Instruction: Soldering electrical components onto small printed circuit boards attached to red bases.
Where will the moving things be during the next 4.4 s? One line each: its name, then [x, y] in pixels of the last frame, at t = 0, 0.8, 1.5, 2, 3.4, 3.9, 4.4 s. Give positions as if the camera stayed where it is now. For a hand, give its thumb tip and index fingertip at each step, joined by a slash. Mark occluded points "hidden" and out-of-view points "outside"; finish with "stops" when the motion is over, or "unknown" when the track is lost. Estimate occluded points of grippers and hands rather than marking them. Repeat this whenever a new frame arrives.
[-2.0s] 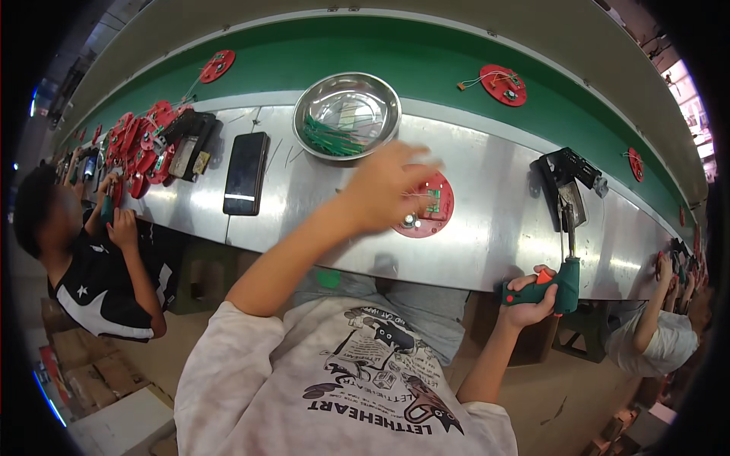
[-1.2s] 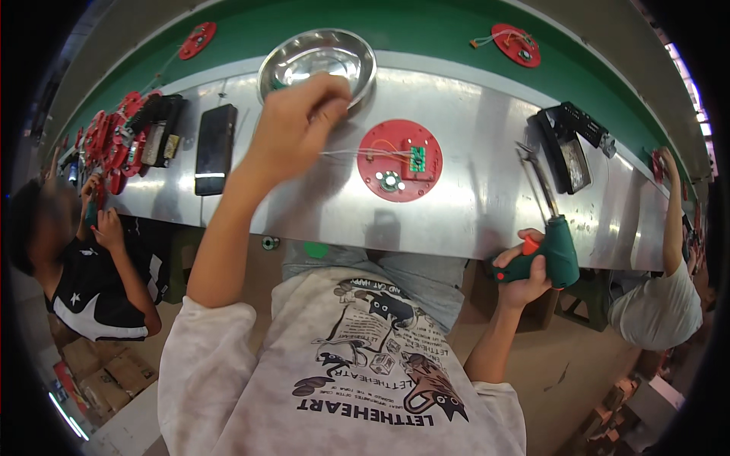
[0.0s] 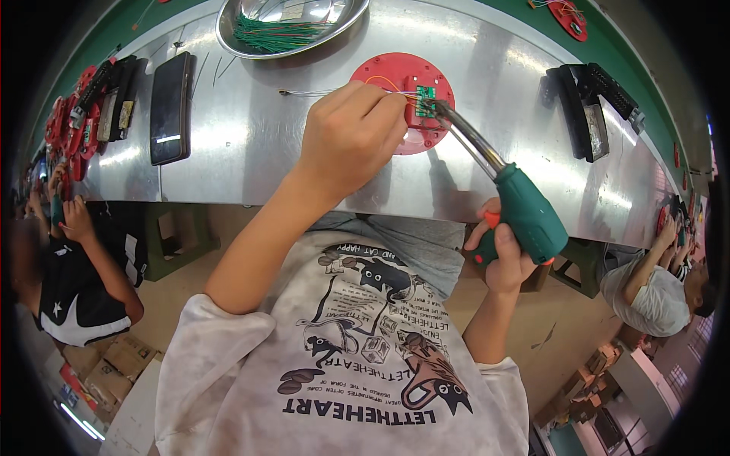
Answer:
green soldering gun with orange trigger: [525, 211] [536, 225] [524, 217] [523, 214] [551, 225] [580, 239] [575, 233]
red round base with circuit board: [403, 103] [403, 103] [403, 103] [403, 103] [403, 103] [493, 41] outside
left hand: [399, 111]/[397, 107] [346, 97]/[356, 73] [402, 113]/[404, 106] [401, 112]/[405, 104] [402, 107]/[401, 101] [476, 64]/[464, 40] outside
right hand: [499, 228]/[498, 196] [509, 238]/[509, 198] [491, 230]/[496, 203] [493, 232]/[493, 198] [525, 234]/[526, 194] [574, 244]/[563, 215] [569, 232]/[556, 207]

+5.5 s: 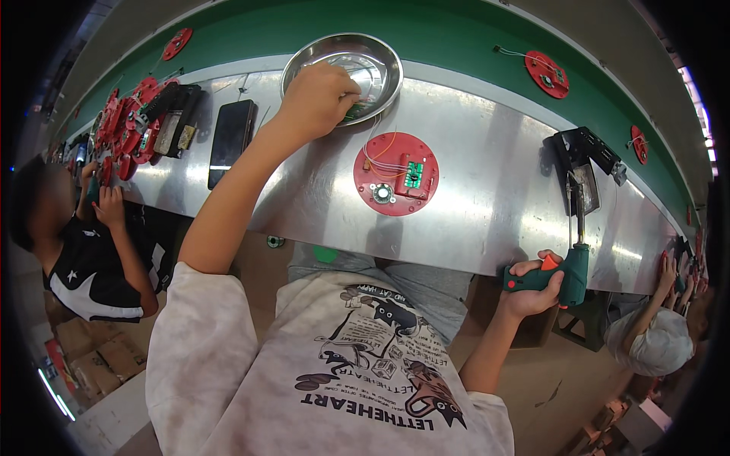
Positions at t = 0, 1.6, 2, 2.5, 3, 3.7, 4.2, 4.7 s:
green soldering gun with orange trigger: [570, 271] [501, 267] [502, 267] [493, 269] [488, 268] [524, 265] [576, 273] [578, 275]
red round base with circuit board: [396, 173] [396, 173] [396, 173] [396, 173] [396, 173] [396, 173] [510, 78] [560, 74]
red round base with circuit board: [177, 44] [177, 44] [177, 44] [177, 44] [177, 44] [177, 44] [177, 44] outside
left hand: [357, 94]/[355, 93] [396, 179]/[395, 176] [395, 179]/[396, 175] [390, 184]/[398, 173] [393, 182]/[395, 176] [395, 184]/[395, 174] [511, 93]/[501, 65] outside
right hand: [564, 272]/[548, 255] [472, 278]/[476, 248] [474, 278]/[479, 246] [465, 279]/[476, 245] [462, 280]/[469, 249] [501, 273]/[506, 243] [574, 271]/[557, 249] [573, 270]/[557, 251]

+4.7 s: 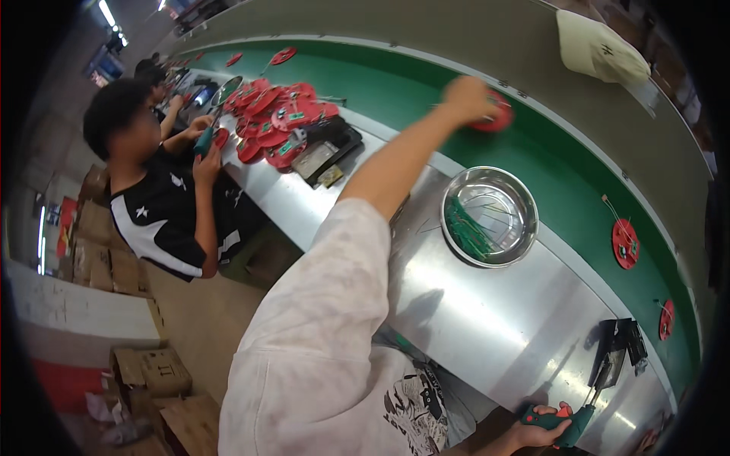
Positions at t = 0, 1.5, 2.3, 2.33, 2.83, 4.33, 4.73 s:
green soldering gun with orange trigger: [574, 423] [569, 410] [528, 404] [527, 403] [538, 409] [548, 414] [568, 410]
red round base with circuit board: [488, 112] [504, 322] [504, 322] [504, 322] [504, 322] [504, 322] [501, 312]
left hand: [494, 115]/[478, 99] [493, 219]/[494, 214] [503, 322]/[503, 319] [503, 321]/[504, 319] [502, 320]/[505, 318] [496, 324]/[505, 322] [508, 330]/[519, 312]
right hand: [572, 418]/[567, 400] [565, 410]/[562, 394] [506, 405]/[517, 389] [506, 406]/[517, 389] [519, 411]/[531, 389] [530, 415]/[541, 393] [560, 413]/[559, 392]

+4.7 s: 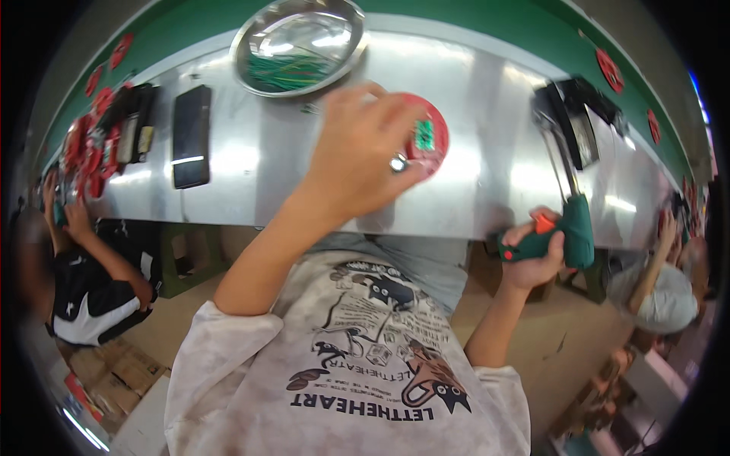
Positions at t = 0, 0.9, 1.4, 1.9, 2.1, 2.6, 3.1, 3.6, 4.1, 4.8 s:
green soldering gun with orange trigger: [571, 230] [587, 251] [588, 240] [582, 248] [579, 240] [576, 232] [574, 230] [510, 256] [503, 248] [519, 253]
red round base with circuit board: [406, 138] [506, 52] [520, 39] stops
red round base with circuit board: [121, 50] [121, 50] [136, 33] outside outside [407, 142] stops
left hand: [427, 155]/[424, 123] [488, 27]/[482, 16] [167, 6]/[156, 11] outside [382, 33]/[365, 14] [328, 75]/[331, 68] [324, 52]/[323, 50] [401, 149]/[402, 143] [404, 145]/[402, 142] [405, 145]/[405, 141]
right hand: [563, 237]/[548, 211] [585, 245]/[567, 221] [584, 243]/[563, 222] [580, 244]/[566, 230] [578, 235]/[560, 218] [575, 232]/[555, 216] [571, 230]/[553, 214] [483, 267]/[486, 233] [475, 262]/[478, 232] [491, 263]/[496, 228]

